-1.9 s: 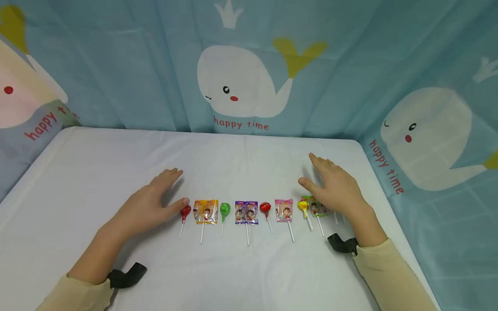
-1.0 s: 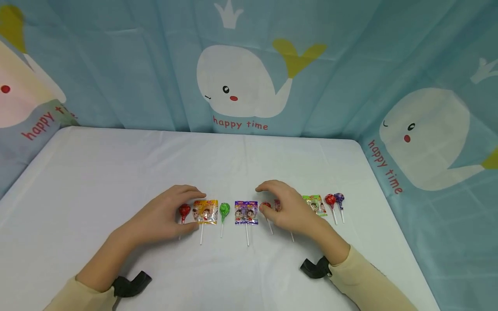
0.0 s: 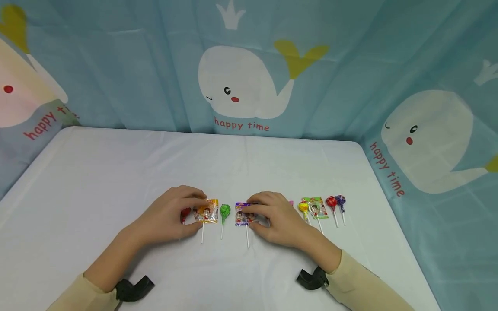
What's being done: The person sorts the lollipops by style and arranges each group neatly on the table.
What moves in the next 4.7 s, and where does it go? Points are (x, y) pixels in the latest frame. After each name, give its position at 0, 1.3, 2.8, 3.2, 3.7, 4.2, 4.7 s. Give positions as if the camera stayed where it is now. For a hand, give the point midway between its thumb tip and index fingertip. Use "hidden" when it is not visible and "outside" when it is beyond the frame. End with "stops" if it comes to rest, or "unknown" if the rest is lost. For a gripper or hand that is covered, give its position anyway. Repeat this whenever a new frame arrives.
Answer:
flat lollipop in orange wrapper: (206, 212) (208, 180) stops
left hand: (199, 216) (200, 184) (200, 191) (200, 190) unknown

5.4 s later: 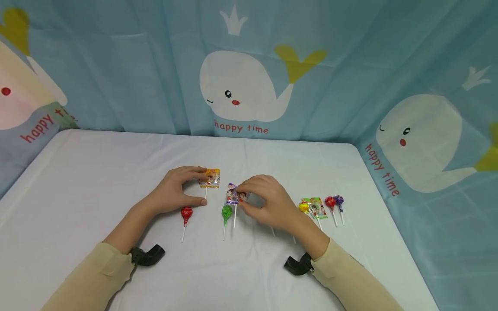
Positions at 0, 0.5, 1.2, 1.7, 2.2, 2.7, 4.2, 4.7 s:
flat lollipop in purple wrapper: (237, 196) (224, 184) (217, 174) (215, 190) (217, 189) (222, 180) hidden (222, 178)
right hand: (233, 199) (219, 188) (212, 174) (213, 179) (207, 191) (217, 180) unknown

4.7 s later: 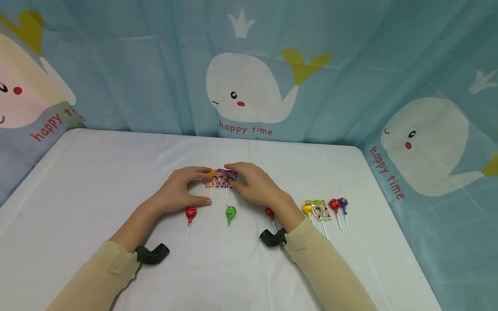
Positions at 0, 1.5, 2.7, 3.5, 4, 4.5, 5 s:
right hand: (222, 176) (263, 193) (285, 217) (284, 215) (285, 213) stops

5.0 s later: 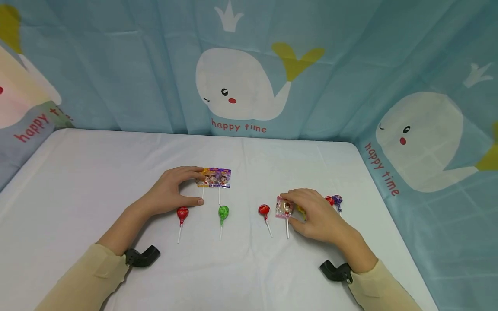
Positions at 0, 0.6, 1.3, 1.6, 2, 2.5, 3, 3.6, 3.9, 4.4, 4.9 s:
flat lollipop in pink wrapper: (285, 208) (283, 202) (275, 191) (268, 186) (258, 181) (244, 176) (233, 174) (225, 175) stops
right hand: (281, 210) (279, 203) (272, 194) (265, 189) (255, 184) (240, 178) (227, 175) (220, 174) (222, 176) stops

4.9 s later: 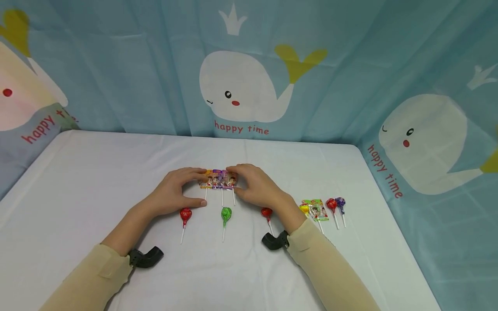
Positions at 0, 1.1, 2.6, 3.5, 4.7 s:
right hand: (225, 180) (226, 180) (236, 187) (256, 192) (292, 200)

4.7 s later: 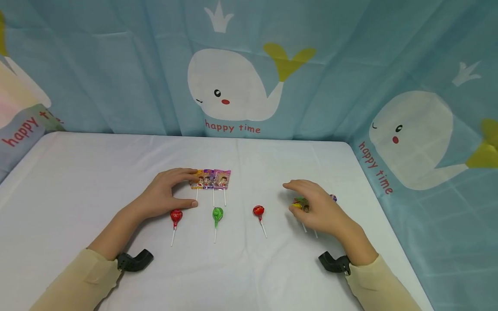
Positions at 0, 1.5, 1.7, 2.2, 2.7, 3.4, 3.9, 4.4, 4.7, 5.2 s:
flat lollipop in green wrapper: (303, 205) (308, 207) (308, 207) (307, 206) (307, 204) (306, 201) (304, 197) (303, 193) (302, 192) (296, 189)
right hand: (283, 198) (302, 209) (302, 208) (302, 207) (301, 206) (301, 203) (300, 199) (298, 196) (297, 193) (292, 190)

